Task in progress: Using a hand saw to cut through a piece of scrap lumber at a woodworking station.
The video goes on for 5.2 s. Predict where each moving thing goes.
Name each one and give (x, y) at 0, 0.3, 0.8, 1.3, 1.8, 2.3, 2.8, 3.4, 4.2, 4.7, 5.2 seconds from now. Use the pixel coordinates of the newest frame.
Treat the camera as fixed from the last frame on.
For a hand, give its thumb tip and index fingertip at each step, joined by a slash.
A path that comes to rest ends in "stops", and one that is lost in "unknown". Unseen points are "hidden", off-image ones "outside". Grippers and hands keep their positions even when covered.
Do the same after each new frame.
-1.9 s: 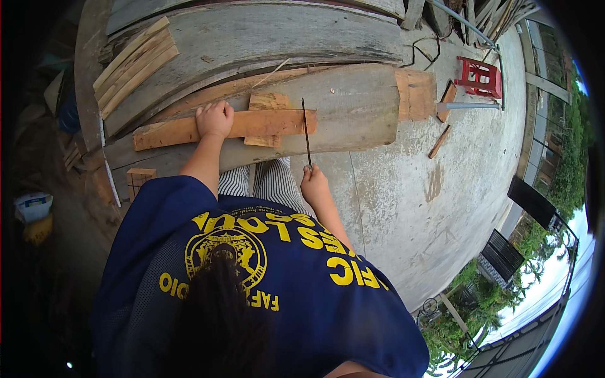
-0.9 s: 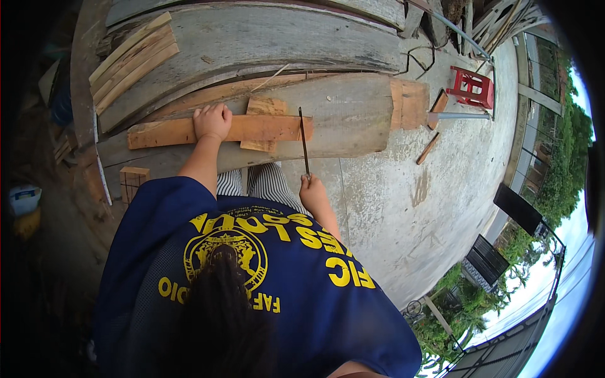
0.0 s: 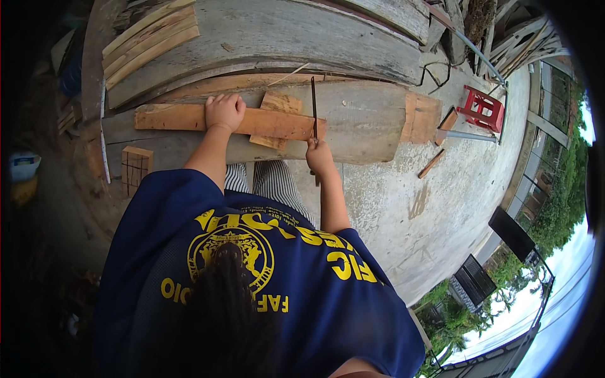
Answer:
thin hand saw blade: (315, 115) (314, 143) (315, 138) (316, 141) (316, 137) (319, 126) (316, 123) (316, 128) (318, 121) (316, 123) (312, 115)
right hand: (310, 141)/(311, 147) (311, 172)/(314, 175) (310, 165)/(314, 169) (310, 169)/(313, 173) (309, 166)/(312, 174) (314, 152)/(317, 161) (312, 149)/(313, 161) (310, 153)/(314, 162) (312, 145)/(313, 156) (310, 147)/(312, 159) (308, 139)/(309, 149)

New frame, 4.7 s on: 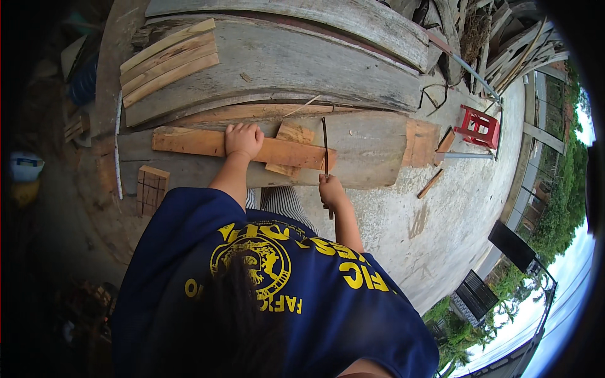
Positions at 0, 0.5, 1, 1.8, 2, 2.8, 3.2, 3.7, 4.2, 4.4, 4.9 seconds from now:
thin hand saw blade: (326, 151) (324, 144) (324, 135) (324, 129) (320, 141) (324, 137) (323, 144) (321, 140) (320, 150) (321, 146) (320, 154)
right hand: (320, 174)/(322, 185) (319, 166)/(319, 175) (323, 162)/(330, 156) (323, 155)/(326, 153) (322, 168)/(323, 169) (322, 168)/(322, 171) (320, 170)/(321, 172) (317, 167)/(318, 169) (315, 176)/(317, 177) (316, 175)/(317, 177) (315, 182)/(316, 184)

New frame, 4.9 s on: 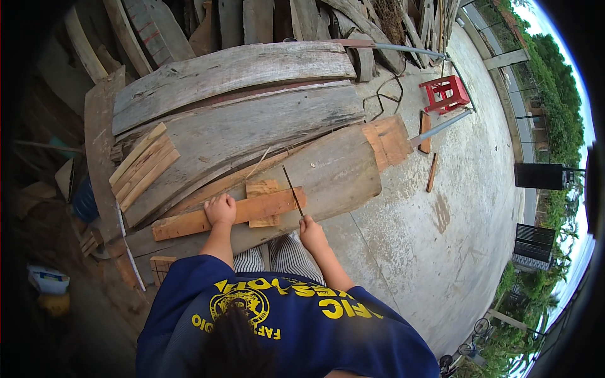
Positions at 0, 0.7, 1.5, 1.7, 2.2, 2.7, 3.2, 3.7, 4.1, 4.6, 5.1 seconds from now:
thin hand saw blade: (295, 196) (304, 217) (298, 192) (300, 213) (299, 216) (298, 205) (298, 196) (300, 200) (299, 213) (302, 217) (302, 209)
long orange-brown wooden plank: (231, 214) (230, 213) (233, 210) (229, 212) (228, 211) (227, 209) (230, 208) (233, 211) (232, 213) (229, 205) (218, 204)
left hand: (228, 197)/(226, 202) (228, 196)/(227, 200) (230, 192)/(229, 196) (227, 195)/(225, 200) (227, 193)/(225, 196) (229, 192)/(225, 200) (232, 192)/(225, 198) (233, 194)/(228, 202) (246, 202)/(233, 183) (237, 222)/(235, 195) (228, 214)/(231, 187)
right hand: (302, 222)/(305, 224) (311, 245)/(314, 247) (303, 219)/(306, 221) (305, 241)/(307, 241) (302, 247)/(306, 249) (305, 234)/(307, 236) (302, 225)/(306, 227) (303, 230)/(307, 232) (302, 242)/(305, 244) (309, 250)/(311, 250) (308, 238)/(309, 236)

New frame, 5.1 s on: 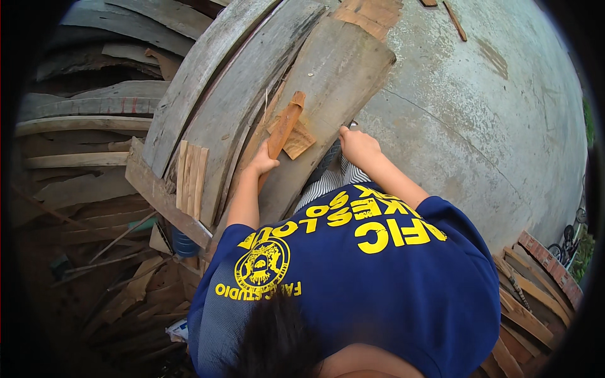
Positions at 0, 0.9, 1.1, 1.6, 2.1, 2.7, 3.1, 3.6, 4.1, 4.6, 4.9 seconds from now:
thin hand saw blade: (321, 116) (319, 121) (306, 111) (300, 107) (309, 112) (306, 113) (318, 117) (294, 109) (294, 92) (318, 119) (300, 108)
left hand: (275, 164)/(267, 142) (278, 162)/(275, 147) (279, 159)/(276, 146) (279, 161)/(276, 147) (277, 162)/(274, 152) (278, 162)/(275, 148) stops
right hand: (345, 138)/(347, 136) (345, 144)/(345, 139) (334, 129)/(333, 125) (328, 122)/(330, 122) (340, 126)/(342, 127) (330, 127)/(334, 127) (343, 132)/(347, 131) (331, 120)/(328, 115) (328, 97)/(326, 94) (342, 131)/(346, 129) (322, 122)/(327, 120)

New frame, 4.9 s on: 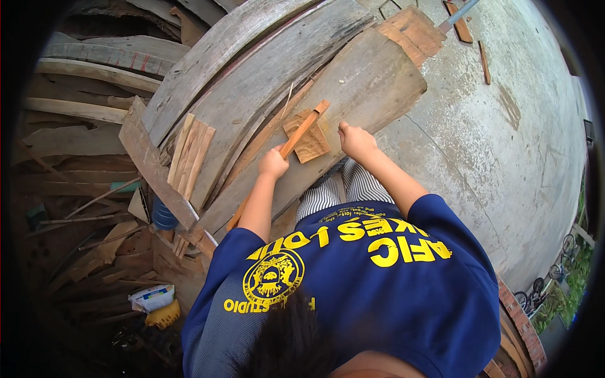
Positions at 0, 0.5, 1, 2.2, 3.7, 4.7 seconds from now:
thin hand saw blade: (322, 113) (337, 127) (335, 125) (332, 117) (353, 126) (298, 171)
long orange-brown wooden plank: (275, 162) (279, 163) (284, 164) (287, 165) (288, 169) (279, 172)
left hand: (285, 159)/(286, 145) (288, 162)/(288, 146) (291, 162)/(284, 142) (304, 166)/(291, 147) (307, 162)/(296, 143) (312, 173)/(312, 172)
right hand: (342, 133)/(346, 133) (356, 150)/(359, 147) (356, 153)/(359, 150) (353, 139)/(358, 138) (372, 151)/(377, 152) (337, 185)/(344, 188)

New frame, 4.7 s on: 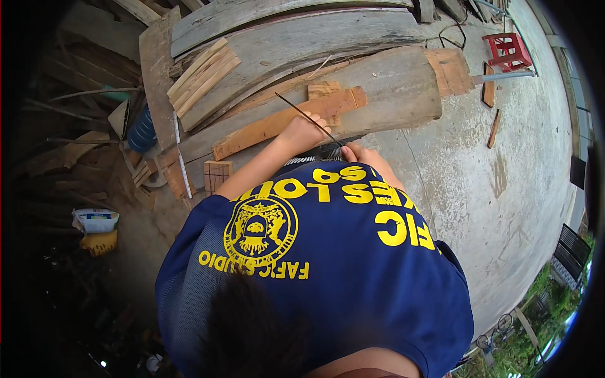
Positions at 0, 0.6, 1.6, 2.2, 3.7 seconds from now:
thin hand saw blade: (313, 122) (324, 124) (359, 116) stops
left hand: (318, 135)/(318, 134) (333, 132)/(346, 121) (322, 121)/(326, 98) (318, 123)/(325, 101) (312, 124)/(328, 102)
right hand: (345, 148)/(347, 157) (356, 146)/(355, 151) (370, 138)/(370, 144) stops

